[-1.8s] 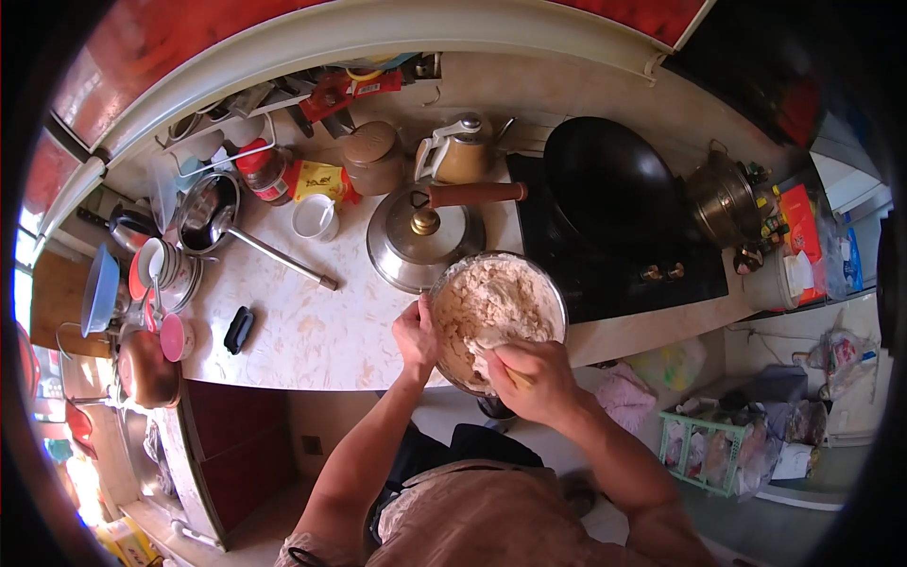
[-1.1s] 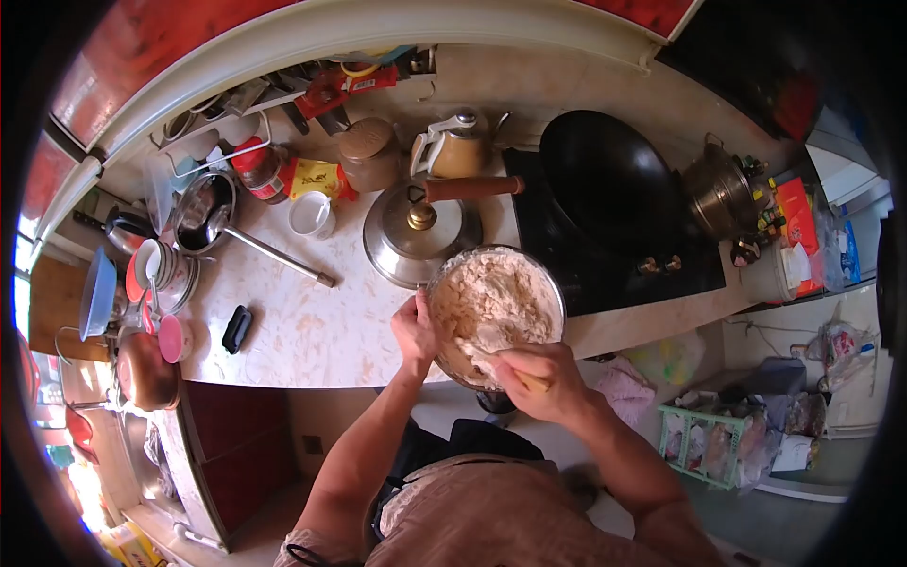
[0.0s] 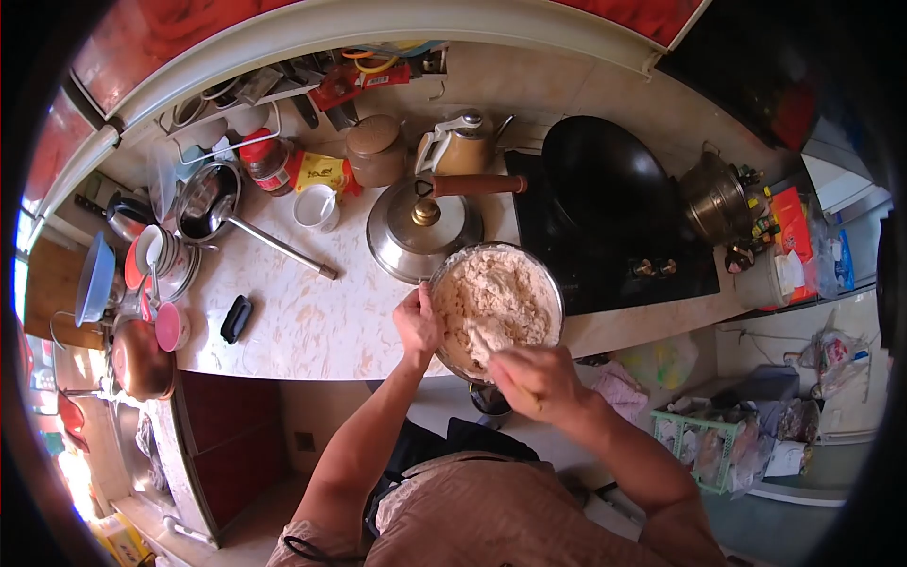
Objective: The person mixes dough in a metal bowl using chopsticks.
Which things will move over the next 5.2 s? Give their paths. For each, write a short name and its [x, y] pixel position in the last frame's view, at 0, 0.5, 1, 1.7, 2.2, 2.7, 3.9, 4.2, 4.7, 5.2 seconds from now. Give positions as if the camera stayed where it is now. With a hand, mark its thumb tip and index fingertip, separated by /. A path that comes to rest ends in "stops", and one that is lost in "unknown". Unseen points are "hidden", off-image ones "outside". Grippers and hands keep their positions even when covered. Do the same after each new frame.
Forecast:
pair of wooden chopsticks: [495, 357] [494, 360] [515, 295] [515, 348] [508, 383] [531, 373] [554, 310] [563, 315] [560, 336] [533, 328]
right hand: [497, 364]/[504, 369] [490, 364]/[492, 364] [497, 286]/[502, 290] [555, 349]/[525, 368] [526, 398]/[518, 391] [553, 383]/[552, 380] [568, 318]/[587, 319] [589, 329]/[603, 338] [578, 346]/[593, 355] [552, 337]/[556, 348]

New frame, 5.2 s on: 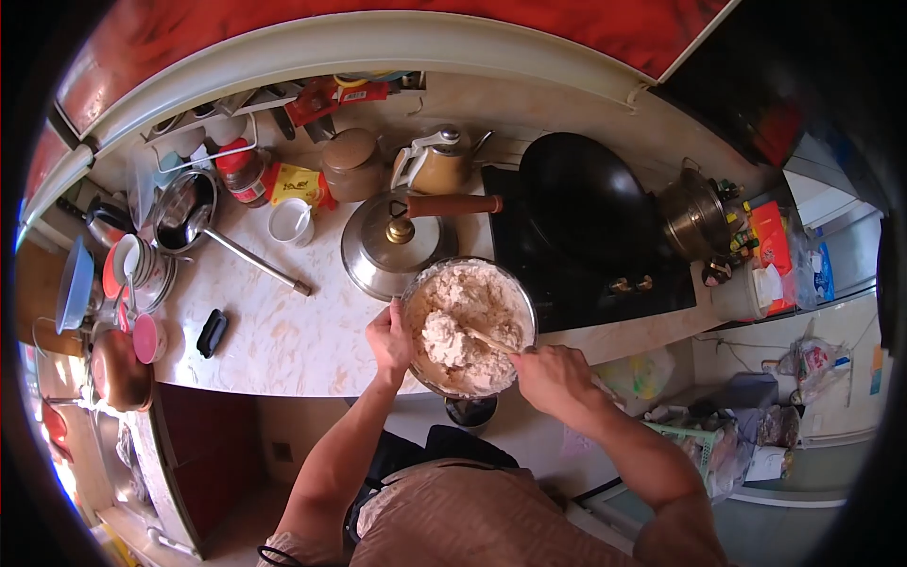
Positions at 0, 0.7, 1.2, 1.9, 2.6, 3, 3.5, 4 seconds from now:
pair of wooden chopsticks: [506, 350] [501, 379] [540, 339] [534, 333] [510, 361] [497, 314] [520, 339] [490, 311]
right hand: [526, 360]/[529, 369] [520, 395]/[521, 396] [561, 358]/[560, 359] [553, 354]/[553, 359] [532, 374]/[530, 374] [522, 336]/[520, 335] [544, 357]/[543, 356] [526, 318]/[527, 319]

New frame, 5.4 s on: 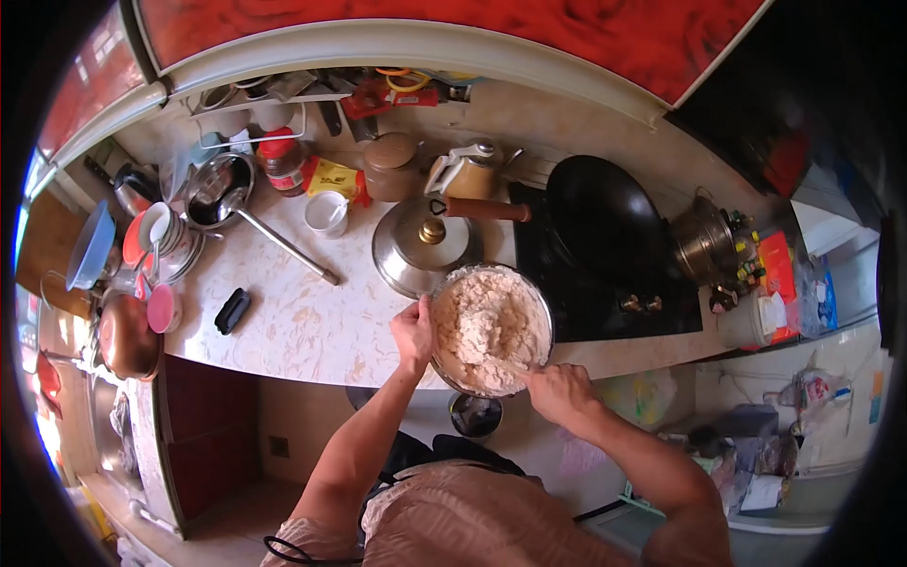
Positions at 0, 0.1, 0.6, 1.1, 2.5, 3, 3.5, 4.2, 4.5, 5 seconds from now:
pair of wooden chopsticks: [522, 369] [525, 373] [537, 342] [541, 332] [507, 333] [524, 311] [523, 311] [489, 308] [484, 316] [503, 302]
right hand: [530, 380]/[539, 381] [539, 382]/[549, 385] [569, 357]/[571, 361] [569, 347]/[565, 347] [548, 308]/[532, 340] [601, 271]/[561, 309] [593, 283]/[561, 319] [555, 301]/[533, 333] [549, 282]/[531, 316] [567, 274]/[546, 309]

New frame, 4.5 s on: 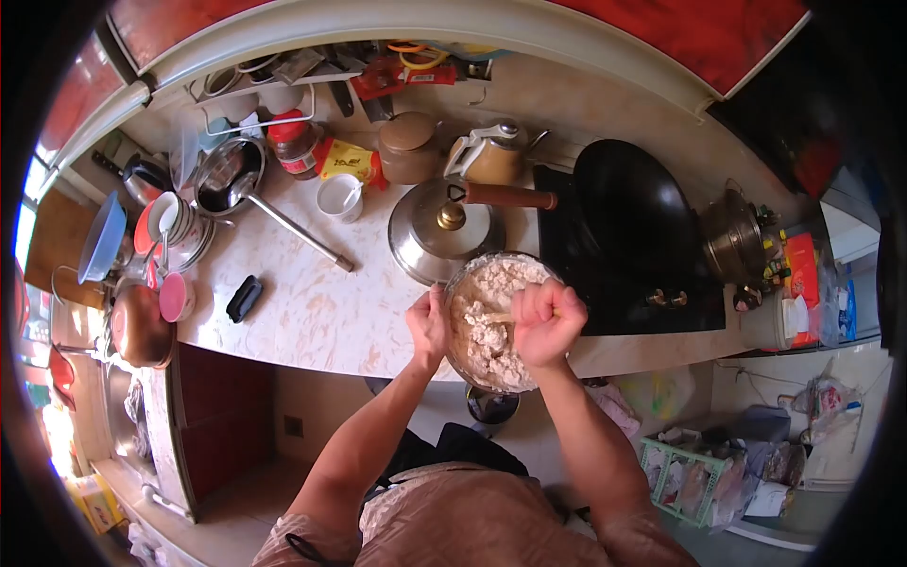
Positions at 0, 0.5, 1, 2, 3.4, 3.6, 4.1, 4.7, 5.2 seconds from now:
pair of wooden chopsticks: [503, 318] [524, 307] [492, 310] [528, 279] [499, 299] [512, 296] [545, 293] hidden hidden
right hand: [575, 285]/[553, 319] [596, 279]/[570, 315] [538, 279]/[536, 314] [587, 215]/[574, 250] [539, 247]/[533, 277] [559, 252]/[551, 284] [610, 255]/[592, 277] [571, 239]/[542, 258] [561, 256]/[532, 288]

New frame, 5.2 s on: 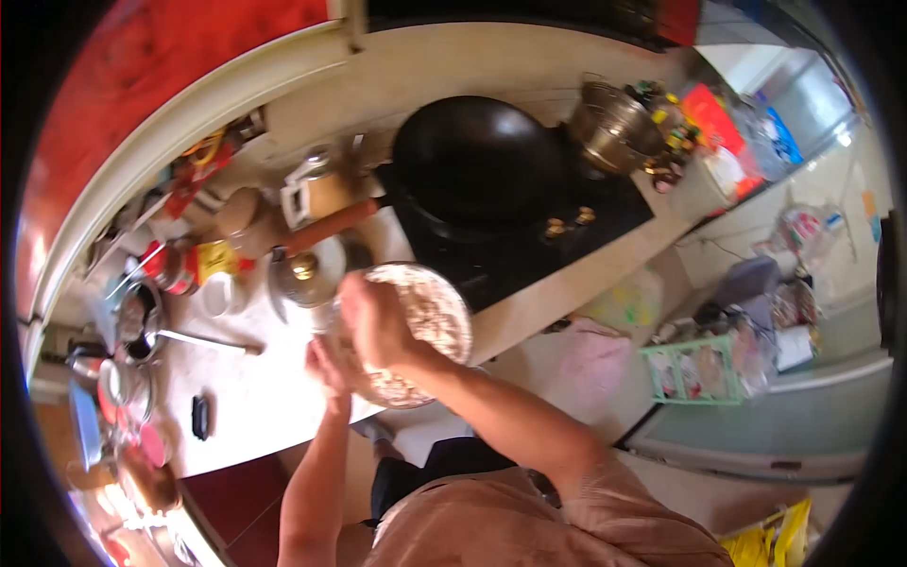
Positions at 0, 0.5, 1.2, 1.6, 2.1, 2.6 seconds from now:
pair of wooden chopsticks: hidden [377, 318] [370, 346] [375, 352] [479, 335] [474, 395]
right hand: [352, 274]/[353, 314] [402, 240]/[400, 292] [391, 298]/[402, 336] [420, 294]/[420, 334] [517, 318]/[507, 333] [482, 419]/[482, 406]

